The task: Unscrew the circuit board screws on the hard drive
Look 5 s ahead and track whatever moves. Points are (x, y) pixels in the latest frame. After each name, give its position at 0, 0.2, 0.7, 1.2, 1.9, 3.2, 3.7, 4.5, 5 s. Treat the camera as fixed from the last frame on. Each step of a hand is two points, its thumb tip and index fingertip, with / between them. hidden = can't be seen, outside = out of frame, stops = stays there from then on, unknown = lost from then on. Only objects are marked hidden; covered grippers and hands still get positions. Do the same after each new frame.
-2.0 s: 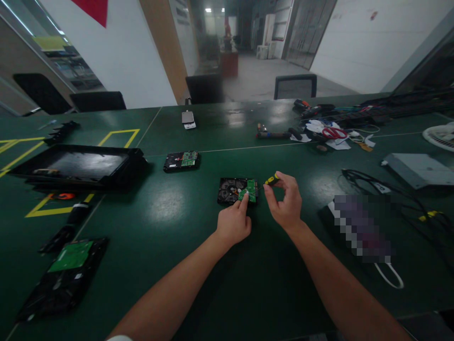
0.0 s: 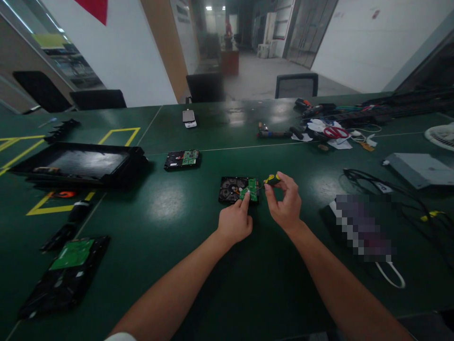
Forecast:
small yellow and black screwdriver: (270, 180) (271, 180) (270, 180) (267, 179) (268, 169) (274, 160) (273, 162) (271, 163) (268, 163)
left hand: (248, 215)/(249, 192) (248, 216)/(249, 191) (247, 215)/(248, 191) (251, 209)/(248, 192) (249, 202)/(249, 192) (249, 193)/(247, 183) stops
right hand: (268, 188)/(280, 173) (267, 188)/(279, 173) (268, 188)/(279, 173) (267, 186)/(273, 170) (261, 168)/(256, 162) (267, 163)/(264, 156) (266, 163)/(263, 156) (264, 163)/(261, 157) (262, 160)/(258, 150)

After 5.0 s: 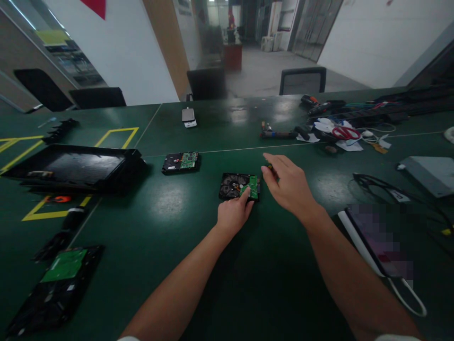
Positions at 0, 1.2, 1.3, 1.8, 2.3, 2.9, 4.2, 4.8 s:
right hand: (266, 167)/(261, 156) (268, 160)/(264, 161) (268, 161)/(263, 163) (269, 160)/(260, 163) (268, 162)/(268, 165) (270, 160)/(259, 160) (268, 164)/(269, 166) (269, 163)/(260, 160)

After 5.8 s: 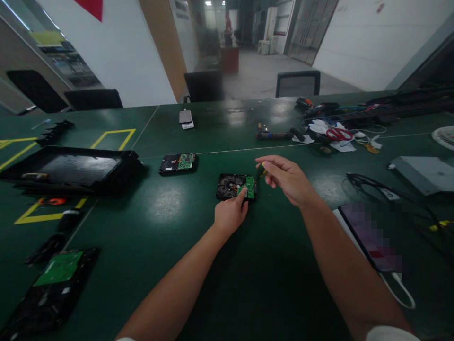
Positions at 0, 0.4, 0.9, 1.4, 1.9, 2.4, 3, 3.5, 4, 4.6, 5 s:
right hand: (263, 163)/(257, 161) (264, 163)/(262, 162) (264, 161)/(257, 164) (263, 163)/(262, 166) (261, 163)/(261, 166) (261, 163)/(264, 168) (264, 162)/(262, 165) (263, 161)/(255, 164) (262, 164)/(264, 167) (264, 162)/(257, 164) (263, 162)/(257, 162)

